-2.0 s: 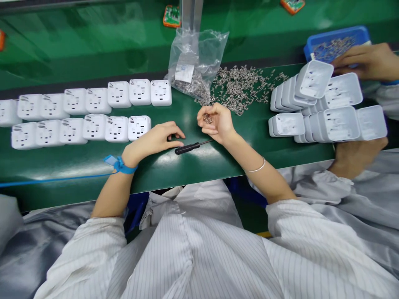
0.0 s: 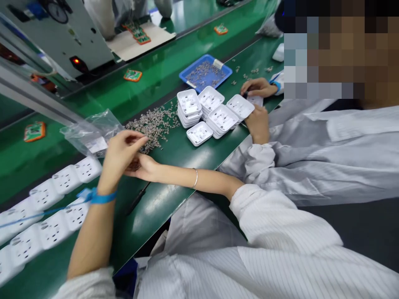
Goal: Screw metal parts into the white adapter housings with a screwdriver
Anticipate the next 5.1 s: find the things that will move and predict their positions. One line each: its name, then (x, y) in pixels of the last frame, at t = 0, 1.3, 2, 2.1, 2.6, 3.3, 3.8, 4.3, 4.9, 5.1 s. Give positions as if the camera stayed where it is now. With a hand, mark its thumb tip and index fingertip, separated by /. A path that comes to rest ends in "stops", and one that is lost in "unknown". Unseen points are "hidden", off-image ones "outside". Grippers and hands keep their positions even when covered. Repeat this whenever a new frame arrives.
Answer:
handful of small metal clips: (135, 163) (123, 172) (124, 173) (123, 174) (120, 175) (117, 176) (118, 180) (107, 181) (107, 187) (107, 188)
left hand: (147, 138)/(145, 138) (124, 177)/(117, 167) (125, 174)/(122, 165) (124, 174)/(123, 166) (119, 174)/(121, 167) (114, 176)/(116, 169) (118, 175)/(118, 172) (110, 180)/(106, 167) (105, 187)/(97, 173) (102, 185)/(97, 174)
right hand: (125, 155)/(125, 158) (123, 164)/(125, 165) (122, 173)/(124, 172) (123, 171)/(125, 170) (117, 168)/(122, 170) (112, 173)/(122, 170) (110, 168)/(121, 175) (117, 160)/(123, 165) (111, 163)/(119, 165) (104, 159)/(119, 165)

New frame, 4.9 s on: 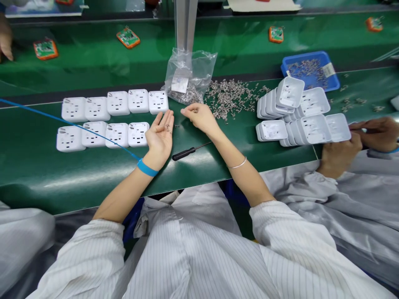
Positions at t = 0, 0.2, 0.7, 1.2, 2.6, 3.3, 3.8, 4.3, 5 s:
left hand: (166, 126)/(165, 110) (166, 122)/(165, 110) (164, 123)/(162, 110) (165, 122)/(167, 108) (164, 119)/(166, 112) (166, 119)/(168, 113) (170, 122)/(168, 113) (171, 121)/(177, 115) (178, 125)/(175, 112)
right hand: (182, 107)/(188, 113) (186, 99)/(192, 113) (174, 122)/(179, 125) (175, 114)/(181, 123) (222, 85)/(223, 90) unknown

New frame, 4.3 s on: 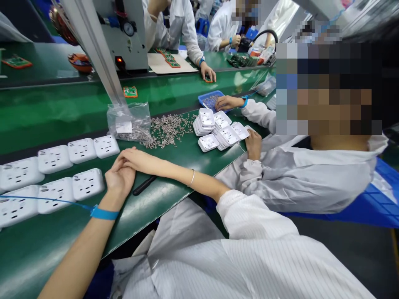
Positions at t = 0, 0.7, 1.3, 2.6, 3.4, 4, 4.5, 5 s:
left hand: (124, 159)/(128, 153) (132, 161)/(126, 150) (132, 154)/(131, 149) (132, 153)/(131, 154) (132, 153)/(132, 155) (129, 152)/(128, 157) stops
right hand: (122, 164)/(121, 163) (130, 161)/(127, 162) (128, 153)/(131, 152) (131, 151)/(135, 150) (129, 154)/(134, 150) (131, 149)/(136, 148) (127, 157)/(129, 152) (130, 150)/(134, 156)

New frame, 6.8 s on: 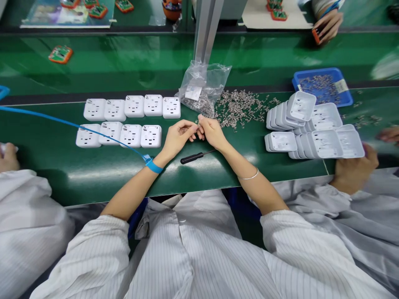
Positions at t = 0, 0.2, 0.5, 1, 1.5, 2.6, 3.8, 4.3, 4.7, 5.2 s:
handful of small metal clips: (198, 125) (200, 127) (198, 130) (202, 123) (207, 116) hidden hidden hidden hidden hidden
left hand: (198, 125)/(197, 128) (198, 128)/(199, 128) (198, 126)/(200, 117) (190, 116)/(198, 107) (175, 119)/(181, 109) (180, 121)/(186, 116) (179, 123)/(187, 119) (182, 123)/(187, 121) (185, 124)/(188, 121) (186, 125)/(187, 122)
right hand: (199, 111)/(201, 131) (195, 111)/(195, 125) (197, 124)/(195, 123) unknown

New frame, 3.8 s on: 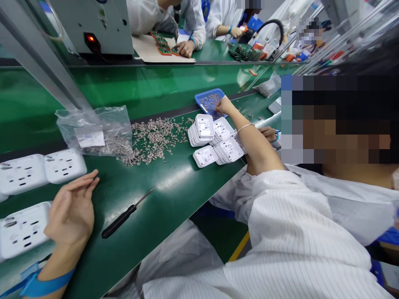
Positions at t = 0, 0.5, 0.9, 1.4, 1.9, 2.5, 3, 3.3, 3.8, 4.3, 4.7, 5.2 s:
small tangled cluster of metal clips: hidden hidden hidden (218, 106) (158, 163) (107, 197) (109, 197) (112, 197) (121, 193) (121, 194) (126, 192) (126, 188)
left hand: (76, 190)/(87, 181) (78, 189)/(88, 183) (85, 188)/(90, 182) (88, 188)/(90, 182) (124, 201)/(122, 183) (100, 199)/(109, 195) (104, 199)/(110, 197) (107, 199)/(114, 197) (111, 195)/(117, 197) (113, 199)/(120, 195) (121, 203)/(127, 197) (122, 198)/(130, 186)
right hand: (214, 111)/(213, 108) (217, 106)/(217, 103) (218, 109)/(217, 107) (216, 107)/(215, 106) (153, 160)/(159, 156) (94, 204)/(110, 189) (105, 199)/(109, 190) (117, 198)/(118, 197) (123, 195)/(128, 194) (119, 195)/(127, 196) (128, 194)/(129, 189) (128, 189)/(130, 183)

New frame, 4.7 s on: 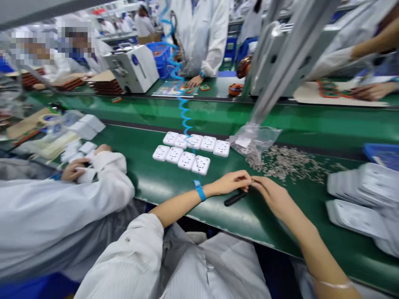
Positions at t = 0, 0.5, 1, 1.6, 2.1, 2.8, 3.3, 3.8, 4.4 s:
small tangled cluster of metal clips: (251, 180) (250, 179) (243, 179) (253, 180) outside hidden hidden hidden hidden
left hand: (254, 183)/(248, 184) (251, 181)/(250, 180) (252, 183)/(245, 181) (251, 183)/(252, 178) (244, 173)/(248, 169) (242, 171)/(243, 169) (242, 173)/(245, 172) (240, 174)/(244, 173) (240, 175)/(246, 176)
right hand: (252, 183)/(247, 181) (253, 180)/(250, 178) (247, 184)/(243, 181) (254, 174)/(256, 174) outside outside (387, 155)/(365, 151) (285, 157)/(280, 155) (278, 158)/(274, 157)

